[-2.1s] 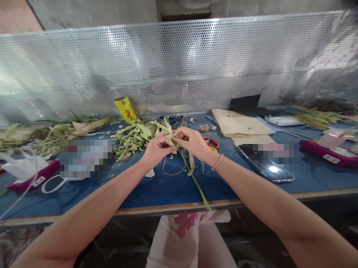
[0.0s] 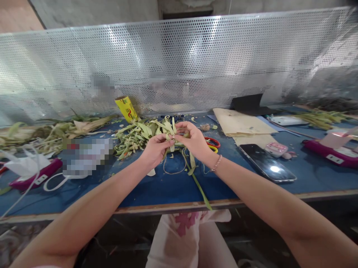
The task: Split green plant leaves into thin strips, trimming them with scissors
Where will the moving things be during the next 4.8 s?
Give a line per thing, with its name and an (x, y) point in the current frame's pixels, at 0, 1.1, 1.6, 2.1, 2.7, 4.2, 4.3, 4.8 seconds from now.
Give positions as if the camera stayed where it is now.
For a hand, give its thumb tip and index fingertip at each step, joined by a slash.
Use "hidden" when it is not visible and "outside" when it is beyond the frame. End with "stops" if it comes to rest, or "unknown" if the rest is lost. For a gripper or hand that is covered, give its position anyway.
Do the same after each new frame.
left hand: (175, 142)/(172, 139) (174, 140)/(168, 135) (170, 136)/(169, 136) (174, 137)/(170, 137) (177, 141)/(173, 142) (169, 137)/(167, 142) stops
right hand: (174, 136)/(176, 127) (181, 135)/(179, 137) (179, 137)/(176, 137) (177, 135)/(173, 138) (175, 134)/(176, 139) (175, 132)/(178, 137) (175, 131)/(179, 135) (179, 129)/(181, 132)

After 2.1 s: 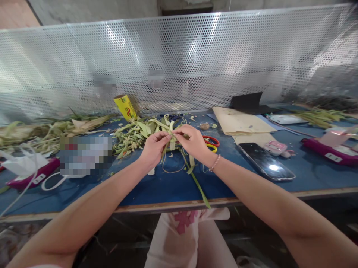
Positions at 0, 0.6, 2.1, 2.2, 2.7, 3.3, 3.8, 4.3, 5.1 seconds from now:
left hand: (173, 136)/(169, 136) (176, 140)/(172, 141) (168, 136)/(166, 141) (169, 137)/(166, 141) (167, 136)/(165, 140) (164, 132)/(162, 136) (167, 132)/(167, 138) stops
right hand: (176, 134)/(172, 136) (174, 133)/(175, 138) (174, 131)/(177, 135) (174, 130)/(178, 134) (178, 127)/(180, 131) (184, 121)/(184, 124) (181, 123)/(182, 125) (176, 132)/(174, 132) (178, 129)/(181, 134)

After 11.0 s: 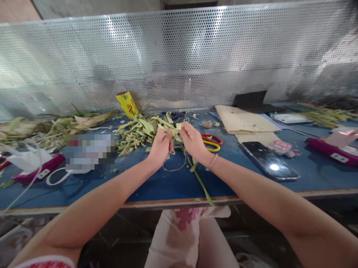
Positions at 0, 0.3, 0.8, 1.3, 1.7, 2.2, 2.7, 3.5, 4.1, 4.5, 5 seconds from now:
right hand: (180, 129)/(178, 133) (180, 129)/(180, 132) (175, 134)/(177, 139) (175, 129)/(178, 135) (177, 128)/(179, 134) (180, 136)/(180, 133) (176, 137)/(178, 139) (178, 135)/(181, 132) (176, 140)/(177, 143) (181, 133)/(179, 134) (178, 135)/(176, 138)

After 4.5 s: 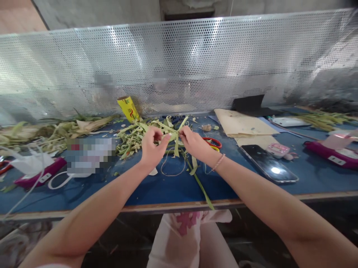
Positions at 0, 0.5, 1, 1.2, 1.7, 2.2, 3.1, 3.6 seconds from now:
pale green leaf bunch split into strips: (175, 134) (174, 134) (174, 133) (174, 132) (174, 135) (175, 137) (175, 142) (176, 136)
left hand: (170, 136)/(163, 137) (173, 139)/(173, 142) (173, 140)/(173, 140) (173, 139)/(173, 140) (171, 140)/(174, 143) (177, 144)/(177, 138) (180, 151)/(178, 152) (161, 139)/(161, 136)
right hand: (182, 137)/(179, 138) (178, 139)/(176, 141) (178, 139)/(176, 141) (178, 139)/(177, 140) (180, 140)/(179, 141) (182, 141)/(178, 142) (180, 143)/(175, 145) (190, 130)/(190, 132)

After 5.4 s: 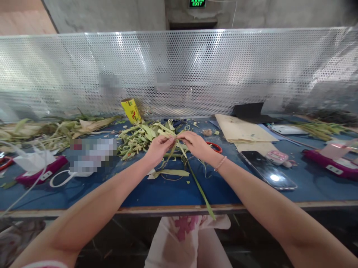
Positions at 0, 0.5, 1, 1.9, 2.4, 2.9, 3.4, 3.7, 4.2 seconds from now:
pale green leaf bunch split into strips: (176, 140) (176, 141) (179, 146) (176, 143) (176, 141) (177, 142) (176, 146) (178, 147) (178, 140)
left hand: (175, 139)/(174, 142) (172, 136)/(172, 137) (179, 152)/(183, 147) (172, 145)/(175, 134) (171, 141)/(174, 134) (174, 144)/(178, 140) (177, 144)/(178, 141) (180, 148)/(179, 145) (177, 145)/(175, 140)
right hand: (184, 141)/(176, 140) (189, 141)/(178, 135) (179, 141)/(173, 136) (181, 146)/(175, 136) (181, 140)/(180, 143) (186, 142)/(181, 136) (180, 148)/(174, 140) (178, 147)/(177, 150) (183, 139)/(181, 136)

